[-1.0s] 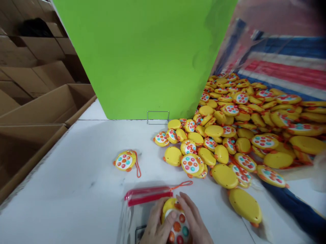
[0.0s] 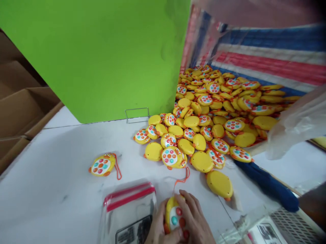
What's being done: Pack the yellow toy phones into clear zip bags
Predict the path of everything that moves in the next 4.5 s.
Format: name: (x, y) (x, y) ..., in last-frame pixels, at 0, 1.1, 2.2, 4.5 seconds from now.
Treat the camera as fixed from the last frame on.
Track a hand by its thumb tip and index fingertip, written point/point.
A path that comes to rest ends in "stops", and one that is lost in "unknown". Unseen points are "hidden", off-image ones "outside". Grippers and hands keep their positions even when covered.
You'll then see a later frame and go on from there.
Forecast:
yellow duck toy phone: (177, 218) (155, 213) (92, 185) (92, 185)
yellow duck toy phone: (172, 157) (172, 157) (164, 183) (117, 155)
left hand: (182, 228)/(175, 199) (151, 216)/(141, 195) (153, 178)/(151, 170) (109, 165)/(112, 162)
right hand: (175, 231)/(177, 197) (182, 209)/(179, 190) (173, 172)/(172, 165) (164, 175)/(161, 163)

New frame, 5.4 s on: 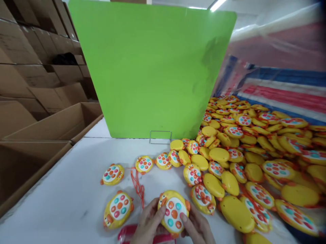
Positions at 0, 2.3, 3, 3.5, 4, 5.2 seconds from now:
yellow duck toy phone: (173, 211) (127, 181) stops
yellow duck toy phone: (163, 161) (151, 174) (167, 224) (166, 230) (161, 229) (152, 202)
yellow duck toy phone: (203, 199) (203, 199) (203, 199) (203, 199) (203, 199) (186, 218)
right hand: (182, 213)/(177, 204) (156, 172)/(150, 171) (175, 213)/(171, 203) (173, 231)/(171, 211) (178, 229)/(174, 210) (224, 212)/(222, 203)

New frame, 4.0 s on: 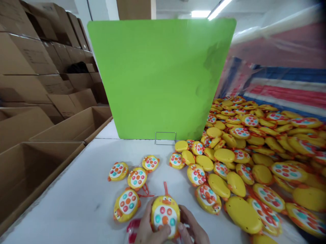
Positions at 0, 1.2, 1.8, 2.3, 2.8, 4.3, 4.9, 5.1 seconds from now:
yellow duck toy phone: (166, 216) (155, 192) stops
yellow duck toy phone: (208, 199) (190, 213) (195, 231) (188, 227) (153, 175) stops
yellow duck toy phone: (197, 174) (197, 174) (197, 174) (197, 174) (194, 176) (186, 225) (164, 202) (145, 182)
left hand: (167, 224)/(157, 199) (185, 217)/(177, 199) (183, 223)/(180, 211) (186, 234)/(176, 207) (156, 200)/(160, 198) (180, 226)/(177, 203) (168, 209)/(153, 190) (151, 183)/(142, 174)
right hand: (182, 223)/(179, 206) (227, 209)/(226, 201) (200, 228)/(195, 209) (194, 231)/(191, 210) (196, 185)/(195, 170) (193, 219)/(186, 211) (186, 200)/(184, 192) (191, 173)/(191, 162)

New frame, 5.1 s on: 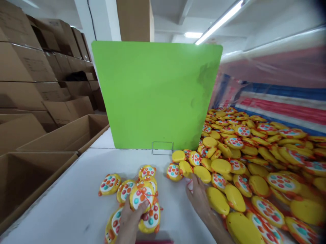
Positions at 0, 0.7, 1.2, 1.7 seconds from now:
yellow duck toy phone: (142, 197) (126, 171) stops
yellow duck toy phone: (186, 168) (172, 206) (169, 228) outside
left hand: (149, 197)/(139, 187) (168, 210)/(160, 195) outside/(160, 213) outside/(160, 231)
right hand: (189, 185)/(189, 173) (181, 205)/(175, 201) (180, 224)/(174, 216) outside/(178, 243)

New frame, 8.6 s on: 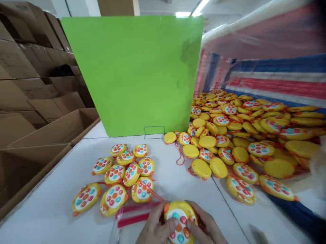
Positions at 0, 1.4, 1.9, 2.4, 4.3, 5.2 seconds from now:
yellow duck toy phone: (180, 221) (169, 221) (132, 172) (121, 175) stops
yellow duck toy phone: (201, 169) (201, 169) (201, 168) (181, 196) (181, 230) (129, 179)
left hand: (175, 218)/(174, 205) (156, 221)/(157, 210) (134, 188)/(141, 184) unknown
right hand: (188, 219)/(182, 207) (173, 236)/(170, 208) (205, 179)/(200, 165) (192, 196)/(189, 188) (221, 233)/(209, 222) (194, 176)/(191, 164)

